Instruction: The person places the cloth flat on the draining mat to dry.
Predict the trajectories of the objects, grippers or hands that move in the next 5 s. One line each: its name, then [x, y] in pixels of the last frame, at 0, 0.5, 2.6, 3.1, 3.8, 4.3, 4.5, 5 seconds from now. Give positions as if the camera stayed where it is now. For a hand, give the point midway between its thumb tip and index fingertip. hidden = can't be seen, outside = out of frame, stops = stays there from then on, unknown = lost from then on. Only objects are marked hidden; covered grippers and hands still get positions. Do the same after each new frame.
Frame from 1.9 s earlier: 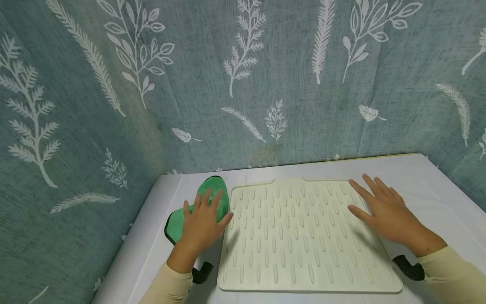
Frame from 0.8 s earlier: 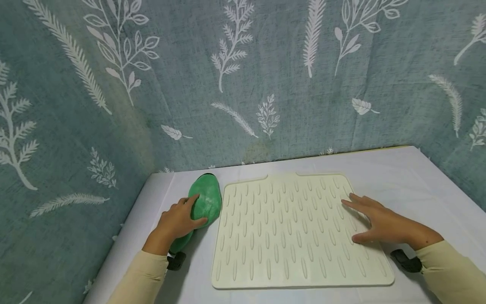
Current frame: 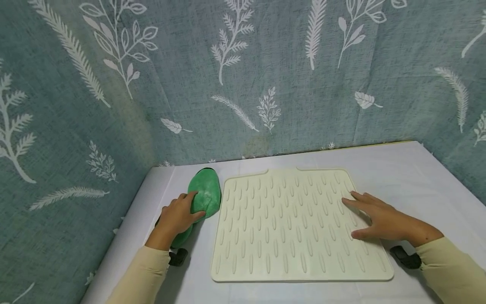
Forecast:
green cloth with black trim: [194, 205] [196, 207] [208, 196] [223, 193] [246, 188] [265, 189] [271, 190] [281, 196]
left hand: [195, 201] [193, 200] [203, 188] unknown

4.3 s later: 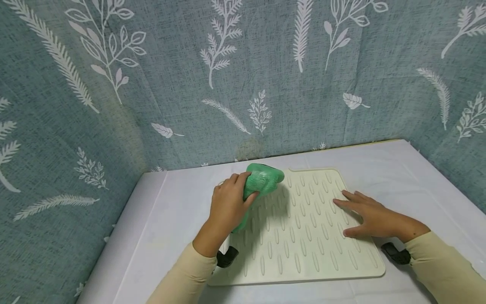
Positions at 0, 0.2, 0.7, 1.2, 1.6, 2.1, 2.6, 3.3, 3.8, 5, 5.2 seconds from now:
green cloth with black trim: [256, 191] [262, 192] [273, 197] [271, 204] [270, 205] [268, 207] stops
left hand: [248, 183] [254, 184] [266, 188] [269, 195] [268, 200] [248, 199] [238, 209] [240, 225] stops
right hand: [330, 216] [330, 216] [330, 215] [329, 215] [328, 216] [329, 216] [329, 215] [329, 215] [324, 204] [290, 199] [290, 200]

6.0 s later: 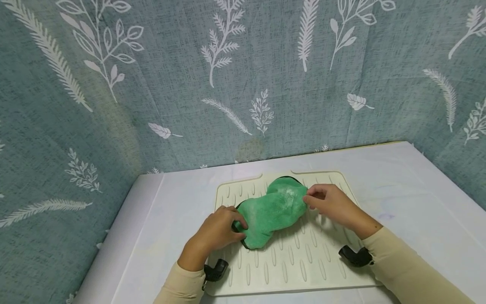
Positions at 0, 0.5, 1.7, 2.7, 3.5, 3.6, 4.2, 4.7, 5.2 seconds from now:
green cloth with black trim: [271, 211] [271, 211] [271, 210] [274, 208] [276, 209] [276, 209] [285, 207] stops
left hand: [241, 233] [241, 233] [241, 233] [241, 233] [242, 232] [242, 232] [242, 232] [242, 232] [254, 242]
right hand: [296, 199] [295, 195] [294, 202] [300, 193] [300, 209] unknown

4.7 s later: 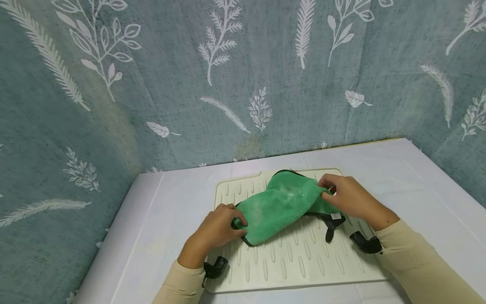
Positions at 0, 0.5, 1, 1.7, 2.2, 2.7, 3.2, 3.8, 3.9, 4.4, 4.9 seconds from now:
green cloth with black trim: [284, 205] [284, 206] [286, 206] [292, 199] [290, 193] [288, 195] [285, 192] [279, 197] [279, 198] [282, 203] [284, 208]
left hand: [241, 229] [253, 239] [250, 239] [237, 216] [230, 204] [230, 200] [226, 190] [220, 185] [219, 184] [231, 188] [241, 200]
right hand: [313, 191] [314, 203] [317, 200] [324, 191] [327, 189] [327, 191] [325, 191] [318, 204] [317, 207] [313, 217] [316, 226]

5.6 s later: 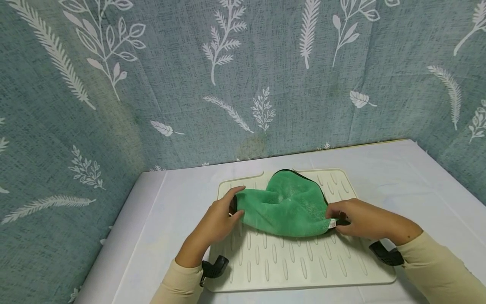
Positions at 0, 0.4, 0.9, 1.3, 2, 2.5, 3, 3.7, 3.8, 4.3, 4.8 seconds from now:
green cloth with black trim: [285, 208] [282, 203] [280, 206] [280, 209] [277, 210] [276, 213] [275, 218] [275, 225] [275, 226] [276, 230] [277, 230]
left hand: [240, 199] [235, 189] [231, 185] [237, 200] [231, 206] [225, 209] [225, 216] [224, 228] [224, 229] [226, 239] [259, 229]
right hand: [322, 225] [322, 218] [321, 221] [320, 222] [321, 226] [319, 235] [316, 246] [314, 258] [314, 259] [314, 265] [314, 268]

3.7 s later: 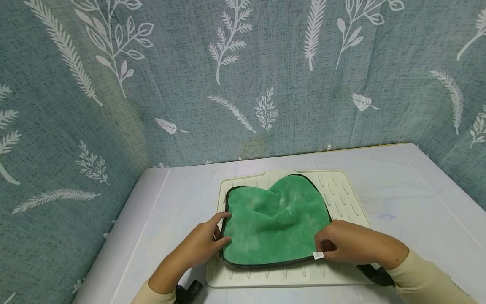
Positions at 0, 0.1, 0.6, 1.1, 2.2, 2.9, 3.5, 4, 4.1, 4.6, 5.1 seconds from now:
green cloth with black trim: [276, 224] [276, 225] [277, 228] [278, 228] [284, 230] stops
left hand: [226, 225] [226, 227] [227, 236] [260, 227] [270, 238] stops
right hand: [314, 256] [314, 257] [314, 263] [314, 266] [308, 202] [299, 177] [294, 177] [300, 172] [301, 171] [306, 174] [305, 176]

